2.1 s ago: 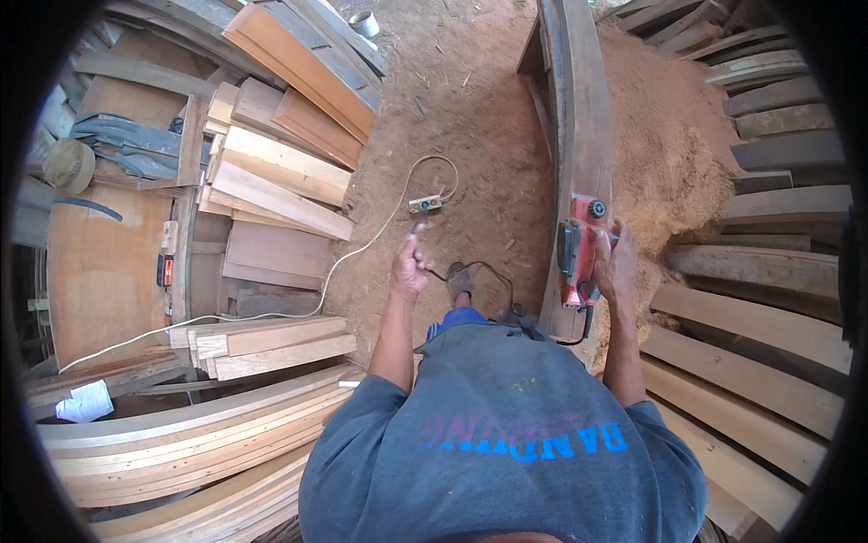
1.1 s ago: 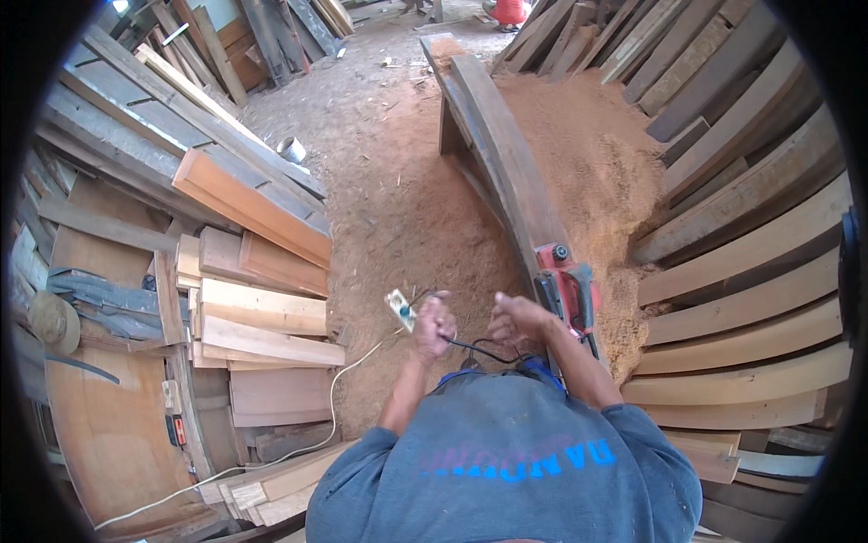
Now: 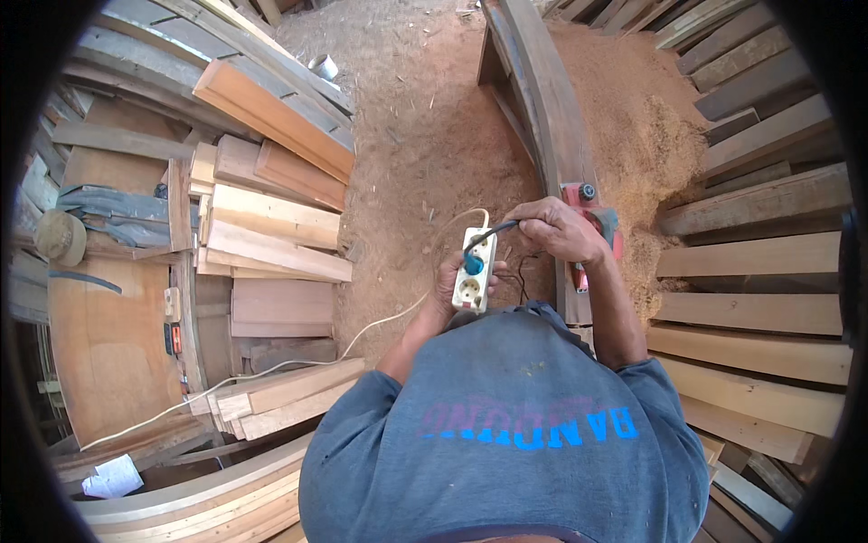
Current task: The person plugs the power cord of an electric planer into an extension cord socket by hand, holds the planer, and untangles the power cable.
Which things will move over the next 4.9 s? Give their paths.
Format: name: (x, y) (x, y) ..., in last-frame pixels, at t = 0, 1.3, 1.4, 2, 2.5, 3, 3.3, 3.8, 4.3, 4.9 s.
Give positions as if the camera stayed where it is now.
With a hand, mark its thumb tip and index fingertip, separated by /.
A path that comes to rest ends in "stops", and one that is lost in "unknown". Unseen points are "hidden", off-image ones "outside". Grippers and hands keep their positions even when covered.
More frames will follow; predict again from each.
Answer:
red electric planer: (594, 228) (594, 228) (594, 228) (594, 228) (583, 237) (588, 233) (590, 235) (589, 245) (598, 243) (598, 243)
white power strip: (473, 269) (445, 200) (445, 201) (436, 196) (398, 187) (375, 186) (381, 187) (382, 189) (430, 197) (390, 215)
black power cord with blue plug: (494, 229) (476, 201) (476, 202) (513, 200) (482, 179) (464, 174) (465, 177) (469, 186) (457, 201) (490, 188)
left hand: (463, 244)/(491, 245) (417, 171)/(445, 165) (419, 171)/(446, 166) (411, 167)/(439, 163) (364, 166)/(394, 158) (342, 168)/(371, 160) (344, 168)/(374, 160) (346, 170)/(370, 152) (413, 181)/(419, 157) (350, 204)/(391, 193)
right hand: (526, 230)/(509, 232) (477, 214)/(476, 197) (477, 214)/(476, 197) (535, 166)/(537, 145) (601, 223)/(592, 228) (616, 208)/(603, 213) (618, 209)/(605, 216) (613, 228)/(603, 236) (477, 196)/(494, 185) (510, 190)/(511, 191)

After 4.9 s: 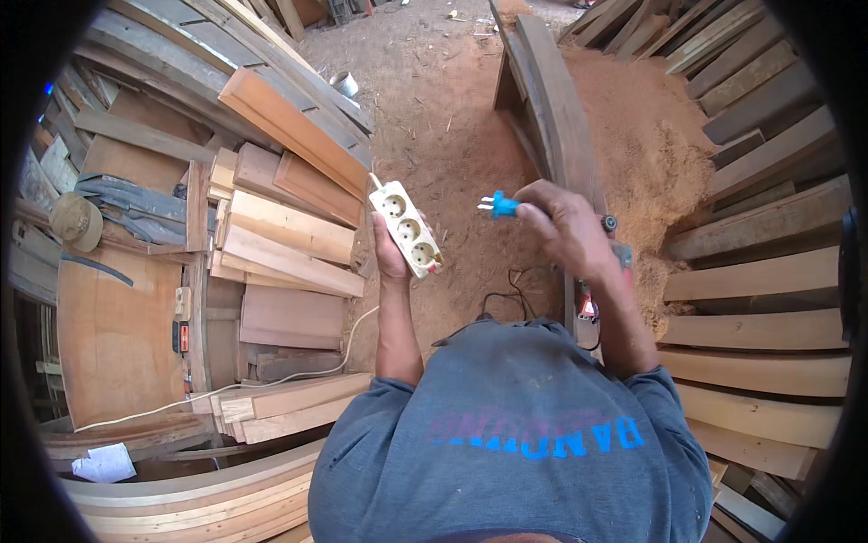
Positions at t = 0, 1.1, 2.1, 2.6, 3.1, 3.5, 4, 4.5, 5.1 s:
red electric planer: (613, 258) (613, 258) (613, 258) (595, 266) (589, 266) (588, 272) (596, 191) (599, 213) (599, 265)
white power strip: (407, 228) (438, 251) (407, 232) (376, 227) (345, 239) (371, 224) (428, 211) (445, 235) (481, 211)
black power cord with blue plug: (505, 205) (455, 210) (477, 204) (445, 210) (433, 221) (446, 222) (459, 228) (467, 244) (490, 238)
left hand: (369, 216)/(409, 207) (409, 218)/(436, 199) (372, 214)/(405, 206) (336, 220)/(359, 202) (321, 233)/(343, 216) (327, 227)/(348, 213) (348, 239)/(372, 226) (362, 253)/(387, 242) (391, 234)/(413, 226)
right hand: (523, 207)/(524, 209) (463, 223)/(473, 213) (615, 228)/(628, 215) (621, 246)/(606, 254) (627, 240)/(616, 249) (604, 268)/(595, 281) (583, 202)/(580, 219) (582, 217)/(576, 230) (585, 292)/(582, 295)

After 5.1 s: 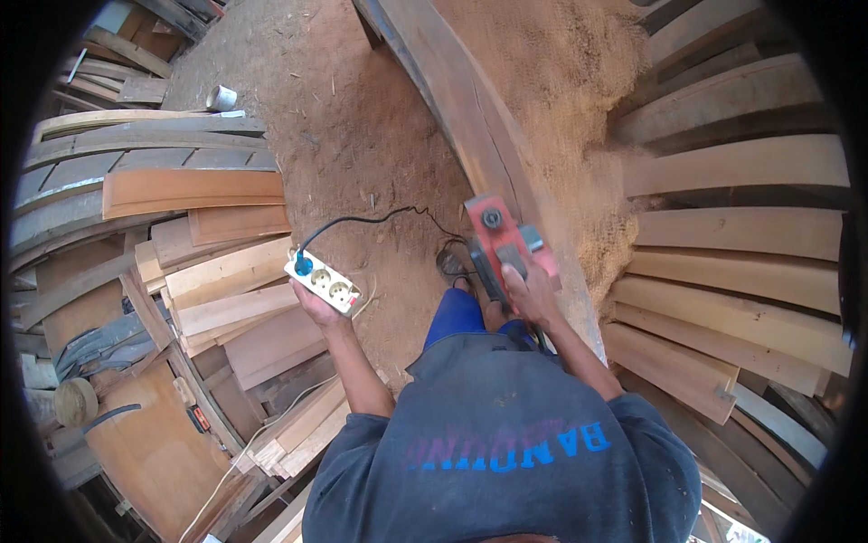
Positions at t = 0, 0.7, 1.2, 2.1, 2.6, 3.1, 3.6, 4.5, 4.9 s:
red electric planer: (505, 251) (369, 65) (384, 112) (492, 256) (380, 112) (366, 105) (440, 212) (417, 172) (446, 237)
white power strip: (321, 281) (213, 193) (214, 266) (330, 329) (291, 256) (275, 209) (342, 293) stops
black power cord with blue plug: (401, 209) (368, 182) (365, 201) (411, 210) (405, 196) (420, 190) (420, 190) (457, 286) (327, 260)
left hand: (289, 281)/(306, 260) (275, 243)/(294, 227) (282, 260)/(298, 244) (321, 278)/(338, 258) (342, 252)/(348, 251) (317, 235)/(302, 241) (463, 300)/(456, 293) (445, 296)/(446, 294) (279, 287)/(280, 278)
right hand: (506, 267)/(510, 260) (401, 30)/(401, 44) (433, 66)/(428, 77) (504, 247)/(510, 268) (422, 55)/(423, 71) (443, 55)/(446, 73) (496, 180)/(497, 197) (461, 109)/(459, 122) (483, 176)/(484, 191)

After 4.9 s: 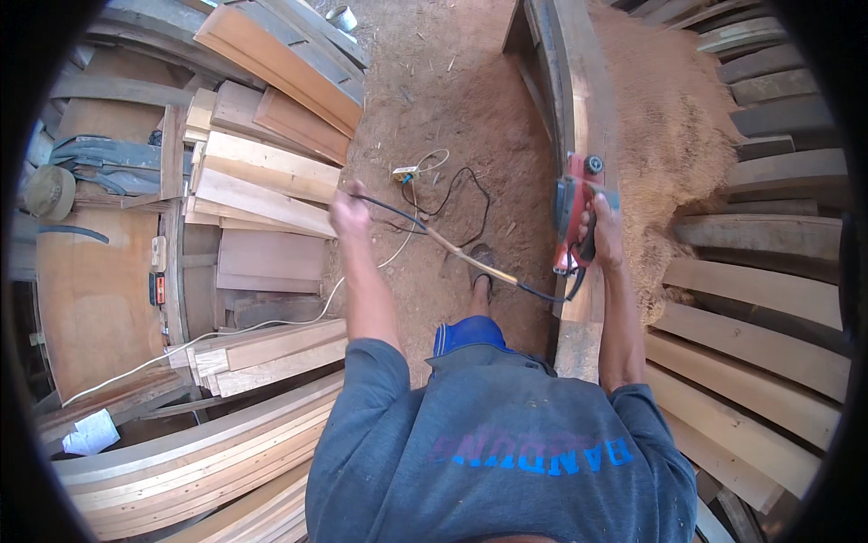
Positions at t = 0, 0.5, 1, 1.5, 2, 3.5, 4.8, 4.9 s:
red electric planer: (578, 212) (610, 263) (612, 270) (597, 271) (609, 271) (603, 205) (606, 199) (604, 197)
black power cord with blue plug: (377, 204) (416, 231) (424, 355) (268, 137) (287, 240) (127, 151) (277, 195) (255, 196)
left hand: (335, 191)/(340, 185) (429, 180)/(481, 159) (409, 376)/(405, 383) (145, 140)/(172, 98) (230, 198)/(247, 202) (40, 202)/(49, 205) (188, 138)/(201, 101) (153, 147)/(158, 106)
right hand: (599, 194)/(591, 207) (630, 245)/(622, 257) (632, 254)/(623, 266) (629, 228)/(617, 242) (634, 252)/(623, 264) (625, 184)/(615, 197) (622, 197)/(621, 217) (620, 195)/(620, 215)

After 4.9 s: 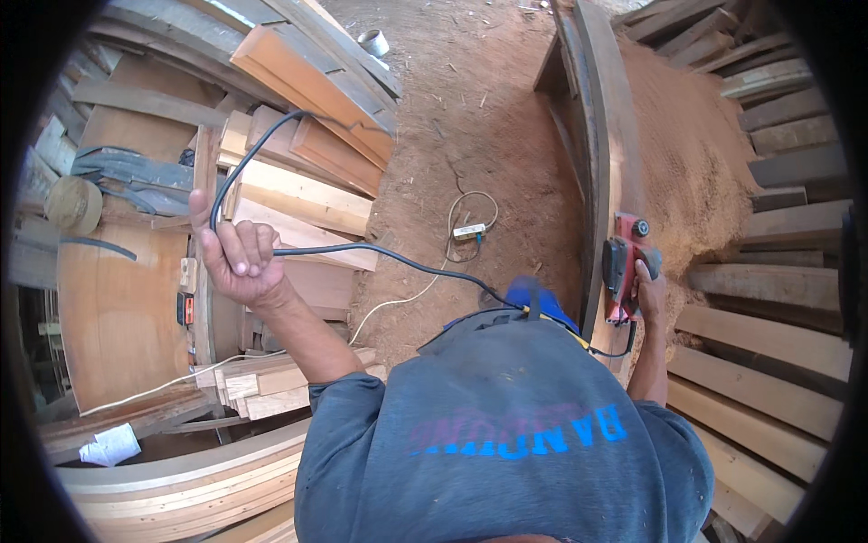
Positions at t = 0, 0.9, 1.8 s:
black power cord with blue plug: (292, 251) (385, 278) (521, 246)
left hand: (199, 234)/(198, 187) (347, 256)/(356, 258) (474, 204)/(522, 215)
right hand: (639, 259)/(638, 277) (640, 259)/(638, 273) (537, 280)/(536, 292)

